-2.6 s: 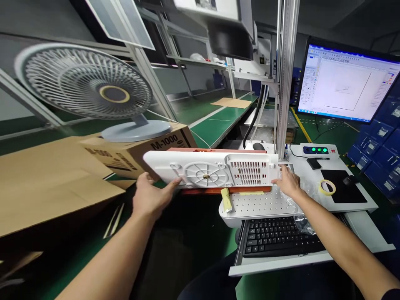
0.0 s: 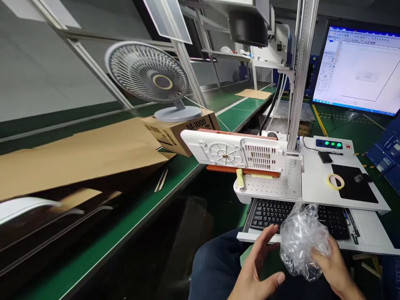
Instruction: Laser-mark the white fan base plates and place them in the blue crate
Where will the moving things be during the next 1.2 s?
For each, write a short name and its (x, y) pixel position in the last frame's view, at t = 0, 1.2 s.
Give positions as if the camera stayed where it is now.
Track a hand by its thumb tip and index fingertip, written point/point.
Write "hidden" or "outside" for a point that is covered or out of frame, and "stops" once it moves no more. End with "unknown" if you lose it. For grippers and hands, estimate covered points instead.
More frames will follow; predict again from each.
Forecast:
clear plastic bag: (304, 242) (288, 258)
left hand: (283, 273)/(274, 227) (281, 265)/(278, 235)
right hand: (308, 245)/(314, 231) (287, 263)/(293, 247)

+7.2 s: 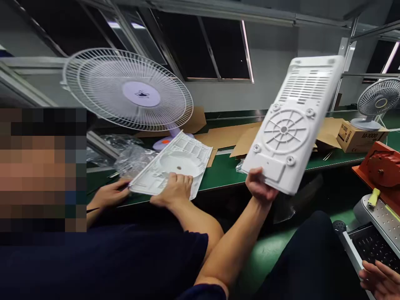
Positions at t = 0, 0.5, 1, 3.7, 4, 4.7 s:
white fan base plate: hidden (248, 129) (260, 138) stops

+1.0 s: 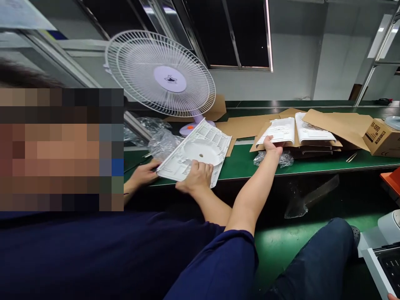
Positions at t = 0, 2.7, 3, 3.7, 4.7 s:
right hand: (304, 250)/(309, 236) (176, 189)/(185, 173) (184, 186)/(189, 170) (172, 178)/(194, 177) (151, 195)/(180, 165)

